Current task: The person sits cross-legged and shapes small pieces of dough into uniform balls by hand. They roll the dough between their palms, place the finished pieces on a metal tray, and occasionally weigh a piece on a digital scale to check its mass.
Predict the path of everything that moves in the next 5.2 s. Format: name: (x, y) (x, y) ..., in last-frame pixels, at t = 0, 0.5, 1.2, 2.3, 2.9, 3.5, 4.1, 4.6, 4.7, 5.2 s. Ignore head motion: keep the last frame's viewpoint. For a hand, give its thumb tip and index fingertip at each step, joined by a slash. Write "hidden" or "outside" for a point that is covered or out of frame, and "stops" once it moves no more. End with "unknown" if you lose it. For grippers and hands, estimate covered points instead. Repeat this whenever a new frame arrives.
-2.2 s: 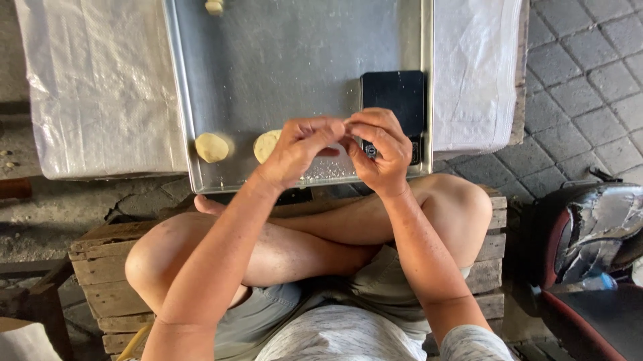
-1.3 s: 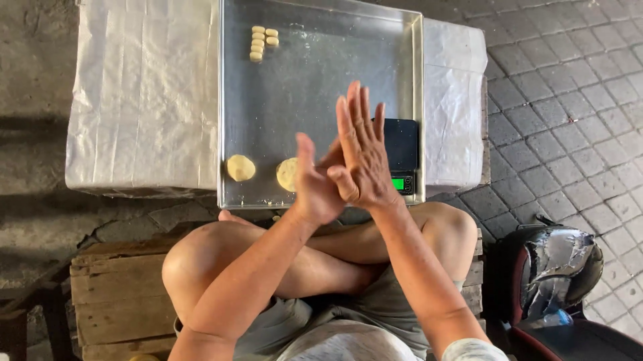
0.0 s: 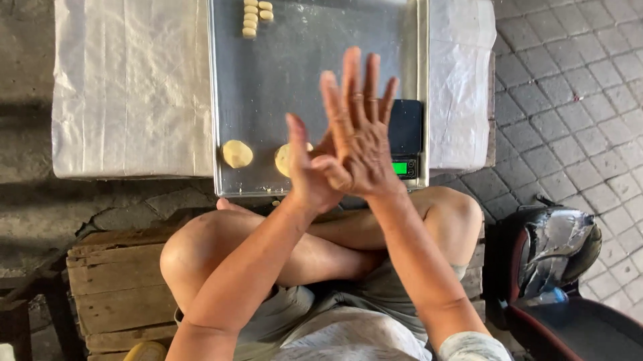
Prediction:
left hand: (289, 119)/(359, 91) (311, 180)/(302, 105) (293, 118)/(345, 87) (268, 104)/(339, 76) (280, 106)/(348, 86) (286, 107)/(365, 87) (276, 103)/(333, 63) (273, 104)/(327, 72) (284, 105)/(325, 70) (291, 108)/(350, 83)
right hand: (317, 162)/(332, 75) (314, 190)/(332, 106) (304, 200)/(311, 113) (277, 204)/(337, 96) (292, 195)/(352, 91) (331, 149)/(344, 68) (307, 212)/(289, 115) (325, 179)/(335, 103) (312, 210)/(311, 121) (305, 191)/(313, 103)

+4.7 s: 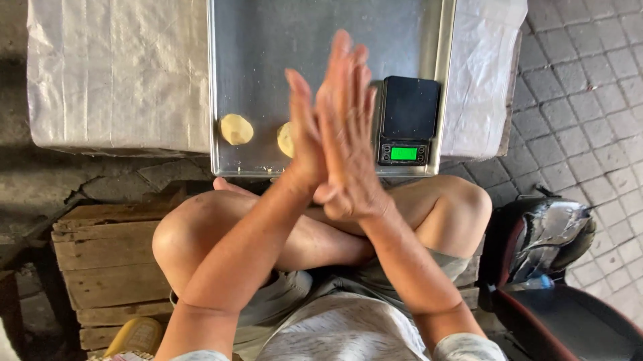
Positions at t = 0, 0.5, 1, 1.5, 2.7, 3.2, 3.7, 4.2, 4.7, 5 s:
small rolled oval dough piece: hidden hidden hidden hidden hidden hidden hidden (368, 117) (352, 96) (327, 41)
left hand: (293, 76)/(342, 34) (300, 80)/(370, 52) (301, 85)/(348, 44) (300, 85)/(362, 52) (291, 72)/(368, 46) (297, 72)/(374, 47) (298, 94)/(360, 58) (307, 75)/(391, 63) (286, 70)/(348, 40) (198, 42)/outside
right hand: (324, 204)/(327, 99) (315, 182)/(329, 76) (335, 135)/(353, 46) (331, 118)/(340, 44) (316, 82)/(361, 63) (353, 88)/(370, 27) (310, 190)/(293, 97) (369, 80)/(379, 11) (358, 100)/(358, 91) (328, 46)/(330, 51)

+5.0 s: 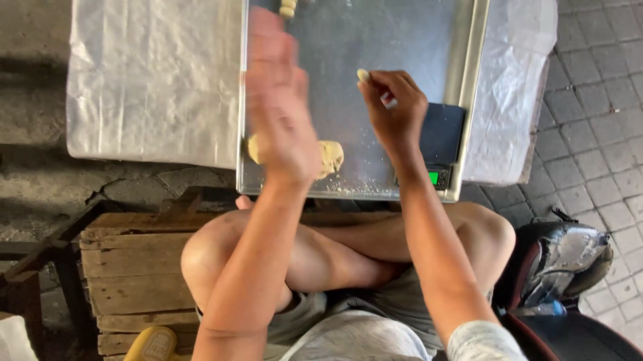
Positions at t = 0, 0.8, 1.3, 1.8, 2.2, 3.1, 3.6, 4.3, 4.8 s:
small rolled oval dough piece: (363, 75) outside (307, 4) hidden hidden hidden hidden hidden hidden
left hand: (249, 86)/(261, 28) (178, 60)/outside (162, 72)/outside (317, 95)/(308, 69) (331, 155)/(330, 130) (304, 168)/(304, 164) (406, 166)/(406, 151) (401, 164)/(398, 155) (405, 155)/(401, 154)
right hand: (362, 78)/(363, 82) (313, 4)/(313, 5) (339, 25)/(336, 19) (337, 174)/(341, 163) (323, 173)/(326, 162) (339, 176)/(347, 176) (406, 161)/(405, 155) (395, 163)/(390, 168) (411, 158)/(403, 159)

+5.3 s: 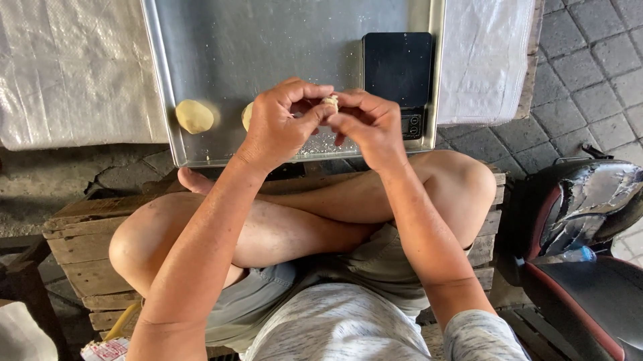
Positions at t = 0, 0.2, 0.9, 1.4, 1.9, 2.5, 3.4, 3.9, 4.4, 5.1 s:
left hand: (332, 108)/(330, 95) (333, 107)/(330, 101) (331, 101)/(333, 103) (334, 110)/(333, 109) (333, 105)/(326, 103) (323, 94)/(323, 92) (325, 104)/(328, 99) (325, 95)/(329, 90) (327, 97)/(327, 98) (324, 97)/(322, 96)
right hand: (329, 112)/(330, 108) (331, 115)/(334, 110) (335, 106)/(335, 98) (329, 118)/(334, 94) (335, 113)/(333, 94) (327, 110)/(332, 94) (333, 104)/(332, 96) (316, 111)/(329, 94) (325, 114)/(329, 98) (320, 114)/(325, 89)

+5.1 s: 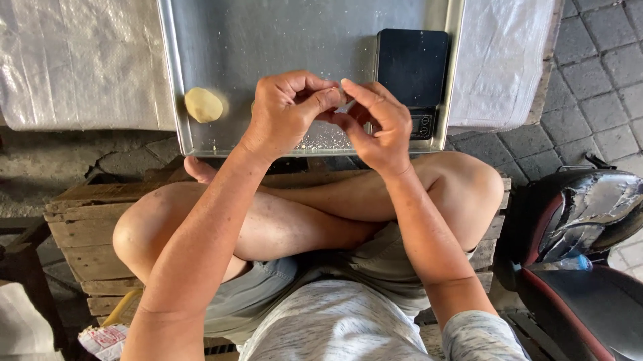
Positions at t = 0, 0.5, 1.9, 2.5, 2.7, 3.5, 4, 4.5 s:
left hand: (341, 92)/(339, 91) (335, 96)/(344, 89) (340, 98)/(347, 75) (337, 107)/(341, 101) (347, 103)/(347, 95) (347, 107)/(352, 88) (344, 92)/(344, 102) (347, 103)/(353, 102)
right hand: (334, 110)/(342, 84) (343, 101)/(344, 95) (352, 95)/(352, 92) (340, 104)/(343, 96) (353, 95)/(354, 89) (349, 102)/(345, 108) (356, 101)/(349, 102) (357, 104)/(356, 104)

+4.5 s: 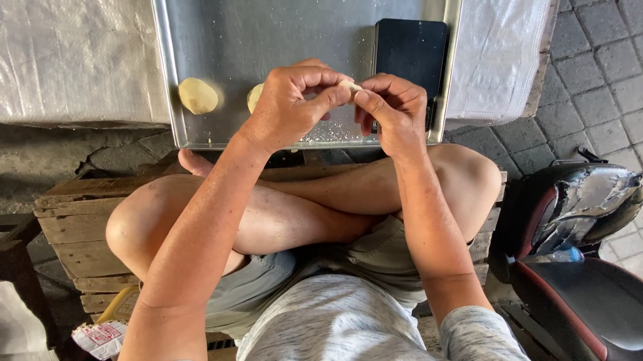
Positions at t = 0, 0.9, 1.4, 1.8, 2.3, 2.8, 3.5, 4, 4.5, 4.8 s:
small flattened dough piece: (350, 87) (355, 79) (354, 84) (358, 86) (355, 80) (341, 93) (411, 75) stops
left hand: (347, 91)/(353, 91) (345, 82)/(350, 77) (349, 92)/(352, 91) (352, 95)/(347, 95) (344, 88)/(341, 90) (334, 78)/(337, 87) (340, 79)/(328, 26) (344, 82)/(328, 25) (338, 91)/(333, 31) (328, 94)/(332, 57)
right hand: (358, 93)/(356, 93) (355, 87)/(355, 80) (362, 84)/(357, 81) (363, 87)/(353, 88) (362, 87)/(360, 59) (343, 103)/(351, 77) (424, 65)/(423, 60) unknown

